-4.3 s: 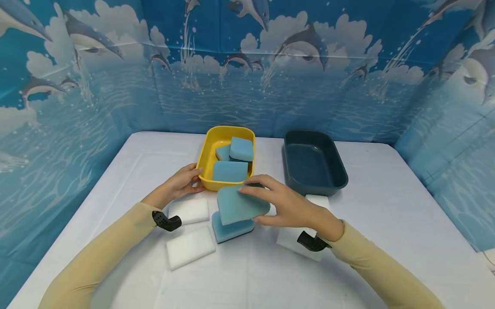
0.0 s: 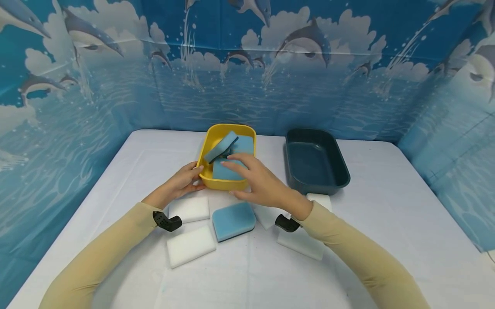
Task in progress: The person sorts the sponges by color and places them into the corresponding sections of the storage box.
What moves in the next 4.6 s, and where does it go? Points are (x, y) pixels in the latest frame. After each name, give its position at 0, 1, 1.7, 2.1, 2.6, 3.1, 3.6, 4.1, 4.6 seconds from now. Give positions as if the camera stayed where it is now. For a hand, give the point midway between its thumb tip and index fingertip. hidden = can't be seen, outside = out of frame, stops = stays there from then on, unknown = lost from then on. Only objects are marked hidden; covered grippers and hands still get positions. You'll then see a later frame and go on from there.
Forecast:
blue sponge: (234, 221) (234, 221) (234, 221) (233, 222) (233, 222) (233, 212) (233, 194) (232, 174) (230, 164)
right hand: (234, 179) (240, 220) (239, 226) (240, 225) (240, 224) (241, 215) (241, 198) (241, 178) (237, 167)

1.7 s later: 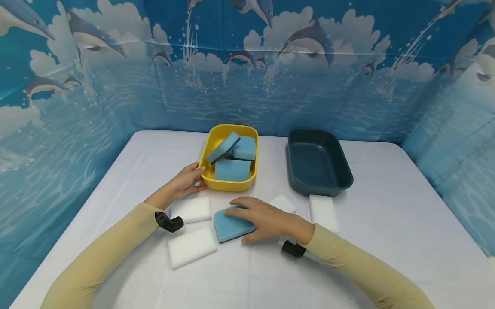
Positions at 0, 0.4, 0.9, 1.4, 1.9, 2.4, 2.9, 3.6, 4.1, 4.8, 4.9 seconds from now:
blue sponge: (234, 223) (234, 223) (235, 223) (234, 213) (235, 195) (234, 175) (232, 165) stops
right hand: (241, 227) (242, 226) (241, 225) (242, 216) (243, 199) (242, 179) (239, 168) (239, 164) (241, 164) (247, 166) (249, 166)

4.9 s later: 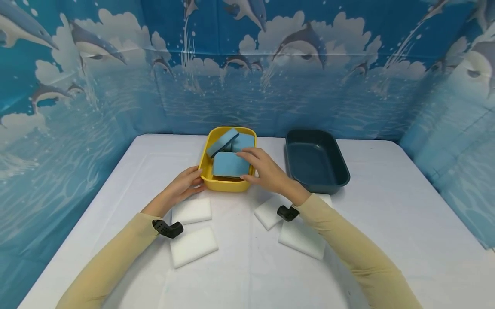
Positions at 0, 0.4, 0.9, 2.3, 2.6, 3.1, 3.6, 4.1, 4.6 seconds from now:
white sponge: (194, 246) (194, 246) (194, 246) (194, 246) (194, 245) (195, 244) (206, 230) (224, 208) (250, 194)
left hand: (209, 168) (203, 173) (198, 185) (201, 250) (198, 249) (198, 248) (210, 234) (227, 213) (254, 199)
right hand: (246, 166) (260, 172) (289, 188) (355, 170) (351, 169) stops

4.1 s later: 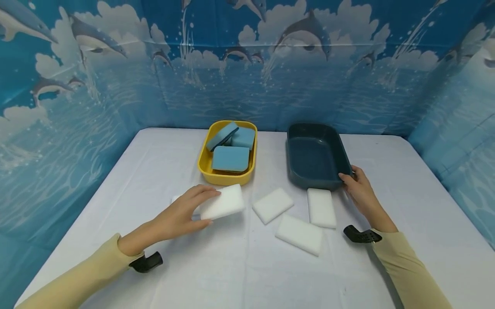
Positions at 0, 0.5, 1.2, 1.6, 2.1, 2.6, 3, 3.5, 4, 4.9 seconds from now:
white sponge: (221, 203) (248, 190) (289, 165) (302, 158) (309, 150) (315, 148) (316, 146) (316, 144) (311, 155) (309, 158)
left hand: (224, 208) (251, 195) (291, 169) (304, 161) (312, 153) (318, 149) (321, 148) stops

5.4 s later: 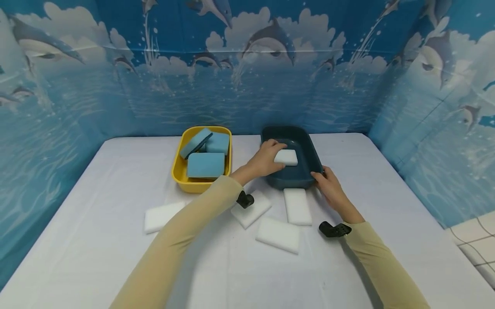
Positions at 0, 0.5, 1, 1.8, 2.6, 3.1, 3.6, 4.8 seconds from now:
white sponge: (162, 217) (162, 217) (162, 217) (162, 217) (162, 217) (165, 217) (171, 221) (205, 208)
left hand: (294, 156) (286, 165) (262, 182) (203, 200) (169, 216) (169, 218) (177, 220) (211, 211)

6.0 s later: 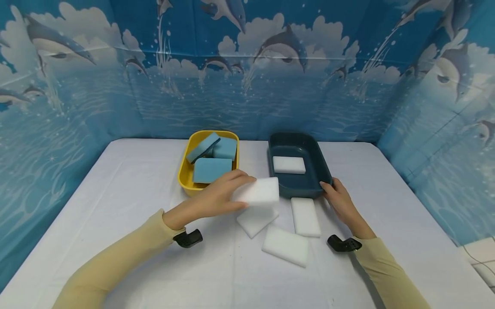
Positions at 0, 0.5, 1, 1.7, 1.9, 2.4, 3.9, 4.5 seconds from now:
white sponge: (256, 191) (267, 187) (276, 180) (288, 175) (292, 173) (300, 170) (299, 180) (298, 181)
left hand: (260, 193) (270, 188) (279, 180) (290, 175) (294, 173) (303, 171) stops

